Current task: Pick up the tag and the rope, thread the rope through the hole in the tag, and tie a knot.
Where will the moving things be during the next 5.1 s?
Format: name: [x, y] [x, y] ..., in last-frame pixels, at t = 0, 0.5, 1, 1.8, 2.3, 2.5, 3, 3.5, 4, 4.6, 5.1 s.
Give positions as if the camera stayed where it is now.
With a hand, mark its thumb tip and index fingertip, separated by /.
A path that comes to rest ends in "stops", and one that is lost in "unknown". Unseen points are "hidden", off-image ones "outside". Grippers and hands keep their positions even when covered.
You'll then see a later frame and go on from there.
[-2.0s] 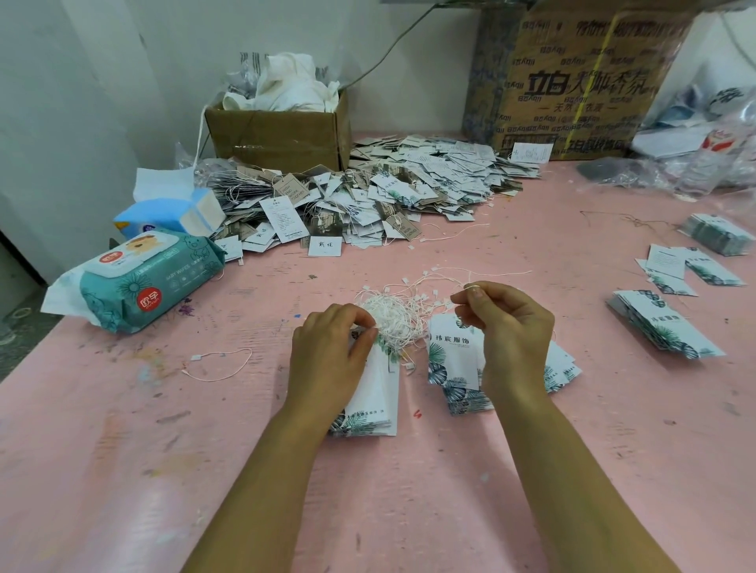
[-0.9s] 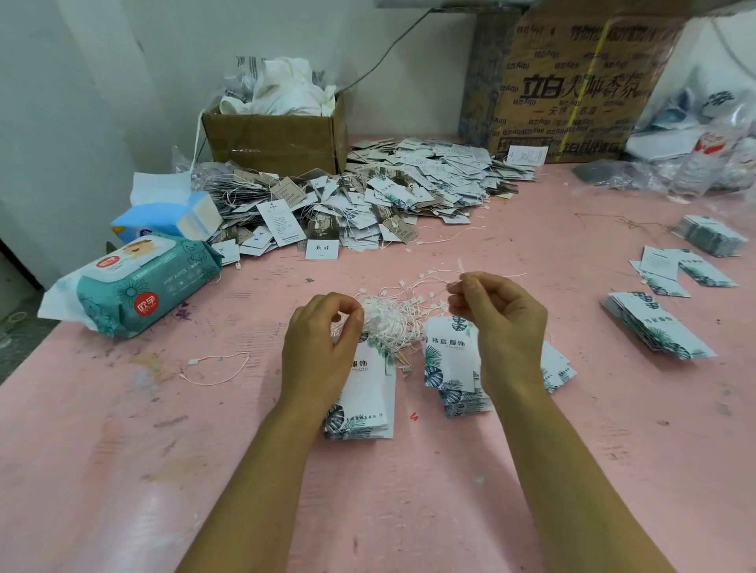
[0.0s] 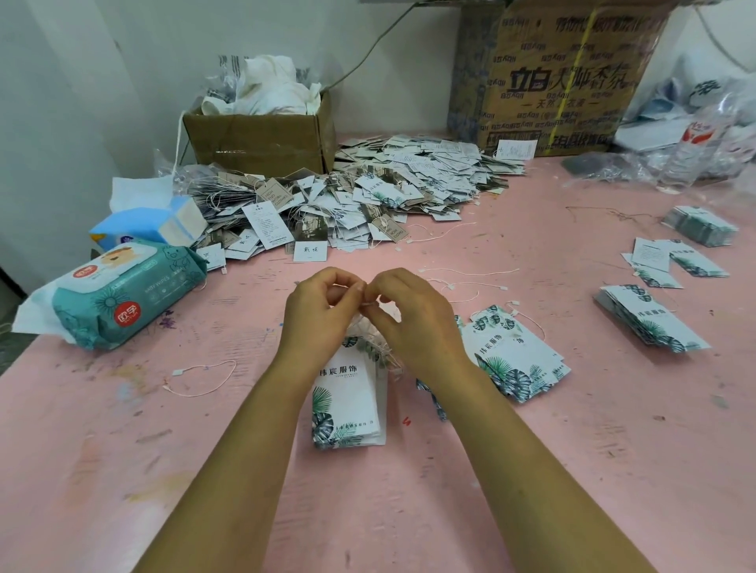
white leaf-print tag: [346, 389] [346, 389] [346, 389] [346, 389] [346, 389] [342, 390] [343, 371] [341, 358] [350, 354] [382, 363] [383, 359]
white leaf-print tag: [433, 368] [433, 368] [433, 368] [433, 368] [433, 368] [433, 368] [438, 360] [442, 357] [436, 352] [363, 396] [375, 387]
thin white string: [364, 302] [373, 286] [404, 287] [395, 301] hidden hidden hidden hidden hidden hidden hidden
left hand: [361, 284]/[367, 286] [344, 303]/[359, 263] [362, 298]/[366, 301] [394, 298]/[395, 303] [331, 369]/[348, 322] [343, 364]/[346, 325] [341, 342]/[337, 308] [336, 329]/[320, 288] [346, 315]/[346, 296] [382, 329]/[361, 290] [376, 325]/[375, 299]
right hand: [361, 301]/[365, 297] [380, 269]/[390, 268] [450, 262]/[456, 262] [404, 308]/[386, 291] [456, 293]/[450, 268] [432, 345]/[444, 301] [438, 345]/[455, 309] [441, 342]/[457, 308] [463, 299]/[463, 302] [414, 303]/[408, 309] [415, 302]/[412, 301]

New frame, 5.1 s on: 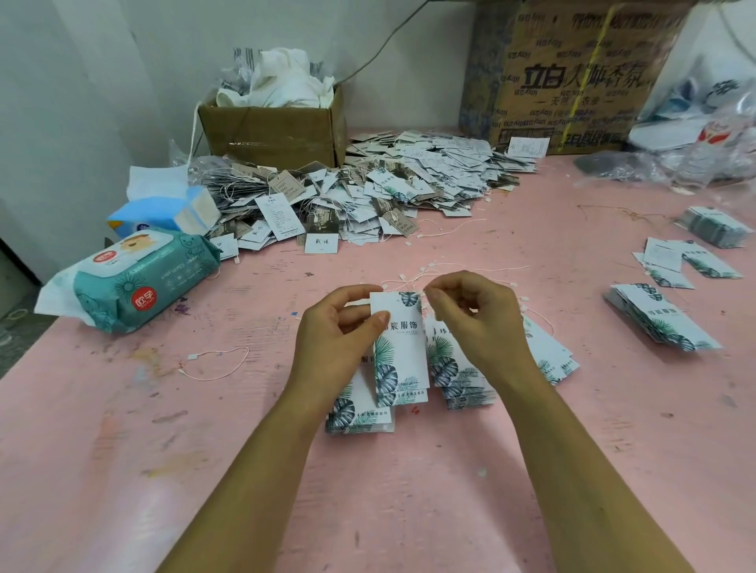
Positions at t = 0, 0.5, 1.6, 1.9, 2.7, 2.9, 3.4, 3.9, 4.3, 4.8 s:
white leaf-print tag: [399, 343] [400, 345] [408, 345] [407, 347] [405, 329] [402, 327] [389, 328] [384, 342] [397, 351] [405, 354]
white leaf-print tag: [402, 358] [399, 359] [409, 349] [410, 349] [406, 331] [403, 328] [390, 326] [382, 339] [394, 351] [404, 354]
thin white string: [423, 293] [410, 298] [389, 309] [388, 311] [379, 298] [389, 293] [397, 291] [397, 294] [396, 310] [397, 324]
left hand: [388, 315]/[388, 289] [392, 315]/[392, 288] [396, 315]/[398, 310] [395, 313]/[398, 316] [351, 287]/[353, 287] [345, 287]/[346, 289] [338, 285]/[337, 271] [360, 288]/[359, 285] [392, 312]/[395, 312] [401, 324]/[396, 323]
right hand: [427, 293]/[425, 291] [413, 302]/[411, 298] [396, 311]/[394, 303] [400, 308]/[387, 285] [418, 301]/[407, 283] [433, 297]/[425, 277] [466, 291]/[454, 280] [439, 288]/[438, 270] [398, 310]/[394, 301] [396, 326]/[399, 321]

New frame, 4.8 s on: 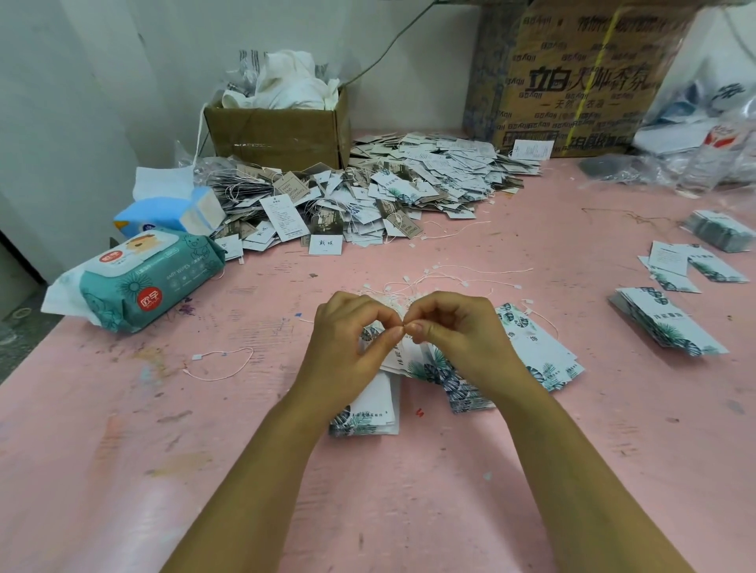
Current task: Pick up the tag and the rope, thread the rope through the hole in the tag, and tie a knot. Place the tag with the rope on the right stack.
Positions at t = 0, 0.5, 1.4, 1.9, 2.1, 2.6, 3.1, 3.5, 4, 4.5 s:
white leaf-print tag: [411, 357] [409, 356] [398, 338] [450, 303] [487, 297] [515, 352] [530, 353] stops
white leaf-print tag: [413, 357] [412, 356] [402, 341] [449, 316] [468, 359] hidden hidden hidden hidden hidden
thin white string: [402, 326] [396, 322] [352, 288] hidden hidden hidden hidden hidden hidden hidden
left hand: [406, 326]/[401, 325] [395, 322]/[396, 321] [348, 278]/[346, 280] [378, 309]/[394, 305] [363, 307]/[370, 302] [356, 318]/[364, 316] [371, 312]/[376, 304] [390, 313]/[400, 298] [399, 327]/[402, 315] [373, 310]/[375, 315]
right hand: [401, 328]/[404, 323] [396, 327]/[396, 314] [400, 328]/[399, 314] [451, 273]/[459, 278] [495, 263]/[505, 268] [533, 323]/[519, 314] [418, 304]/[412, 279] [386, 322]/[384, 309] [415, 294]/[414, 289] [475, 268]/[473, 278]

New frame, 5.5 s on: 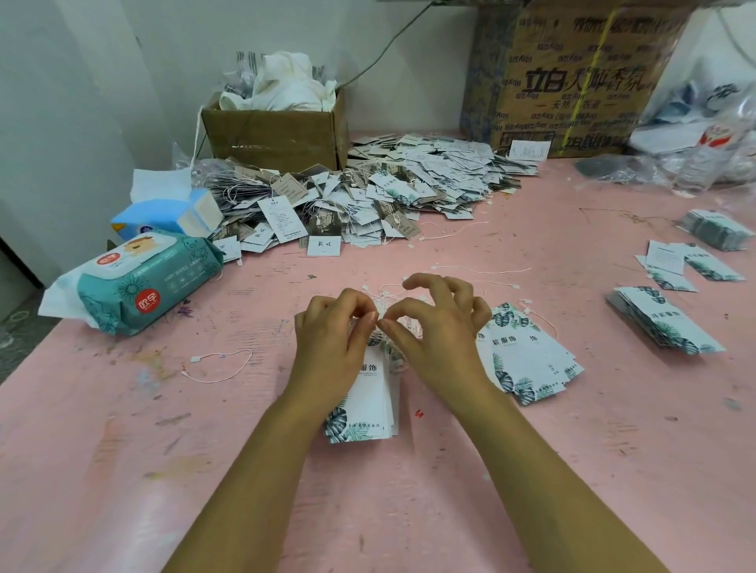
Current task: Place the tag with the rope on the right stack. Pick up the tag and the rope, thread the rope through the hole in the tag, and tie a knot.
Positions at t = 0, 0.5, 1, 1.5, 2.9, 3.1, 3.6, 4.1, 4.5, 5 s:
white leaf-print tag: [361, 395] [361, 395] [361, 395] [361, 395] [365, 367] [367, 366] [380, 321] [394, 338] [410, 337] [408, 339]
white leaf-print tag: [457, 354] [457, 354] [457, 354] [457, 354] [464, 337] [464, 334] [461, 307] [422, 340] [430, 345] [413, 345]
left hand: [373, 309]/[375, 313] [352, 309]/[356, 295] [381, 312]/[383, 309] [379, 310]/[381, 313] [359, 338]/[356, 301] [353, 332]/[353, 310] [341, 299]/[337, 301] [371, 304]/[365, 288] [390, 315]/[389, 292] [382, 308]/[389, 287]
right hand: [378, 320]/[383, 321] [427, 290]/[425, 294] [423, 295]/[418, 298] [453, 322]/[445, 269] [449, 324]/[474, 298] [468, 305]/[478, 300] [478, 274]/[482, 301] [403, 305]/[430, 324] [413, 292]/[419, 316] [437, 279]/[443, 281]

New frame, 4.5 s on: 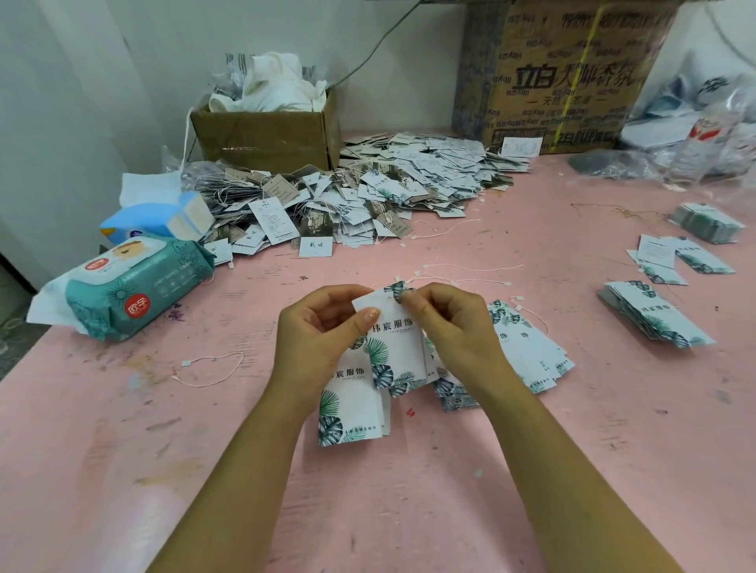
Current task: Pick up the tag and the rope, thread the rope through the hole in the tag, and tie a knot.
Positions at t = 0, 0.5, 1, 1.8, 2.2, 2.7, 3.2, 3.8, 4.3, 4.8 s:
white leaf-print tag: [411, 345] [396, 345] [394, 350] [396, 353] [397, 354] [397, 350] [403, 342] [405, 343] [393, 326] [386, 333]
thin white string: hidden [422, 278] [404, 291] [400, 298] [399, 308] [393, 307] [388, 313] [378, 301] [390, 293] [394, 293]
left hand: [378, 315]/[376, 292] [370, 308]/[377, 287] [375, 312]/[378, 286] [380, 313]/[384, 288] [388, 318]/[392, 289] [378, 316]/[389, 294] [386, 318]/[389, 314] [361, 303]/[366, 307] [331, 285]/[330, 286] [343, 291]/[340, 273]
right hand: [401, 291]/[407, 315] [424, 278]/[430, 280] [407, 298]/[403, 278] [410, 300]/[402, 298] [404, 308]/[401, 308] [397, 311]/[395, 310] [389, 315]/[389, 303] [409, 300]/[390, 296] [431, 294]/[423, 291] [454, 285]/[439, 266]

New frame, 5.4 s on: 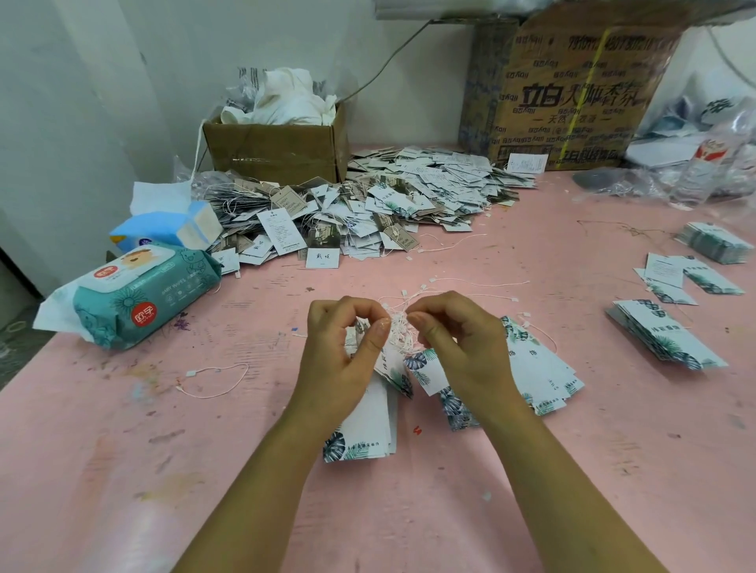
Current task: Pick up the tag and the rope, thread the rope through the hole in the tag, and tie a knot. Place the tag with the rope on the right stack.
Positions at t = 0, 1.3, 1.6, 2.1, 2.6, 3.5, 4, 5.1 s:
white leaf-print tag: [389, 364] [395, 365] [392, 350] [384, 348] [406, 332] [518, 359] [492, 327] [492, 327]
white leaf-print tag: [395, 359] [399, 365] [397, 349] [389, 348] [410, 335] [521, 364] hidden hidden
thin white string: [397, 317] [391, 330] [368, 309] [356, 301] [370, 305] hidden hidden hidden
left hand: [384, 321]/[389, 320] [393, 328]/[396, 328] [361, 305]/[368, 311] [340, 290]/[350, 299] [358, 303]/[368, 309] [358, 337]/[363, 326] [358, 324]/[367, 324] [378, 321]/[389, 316]
right hand: [409, 313]/[408, 309] [387, 332]/[388, 315] [398, 354]/[366, 311] [398, 346]/[386, 301] [393, 334]/[392, 319] [522, 331]/[522, 319] [475, 336]/[503, 289] [375, 343]/[380, 317]

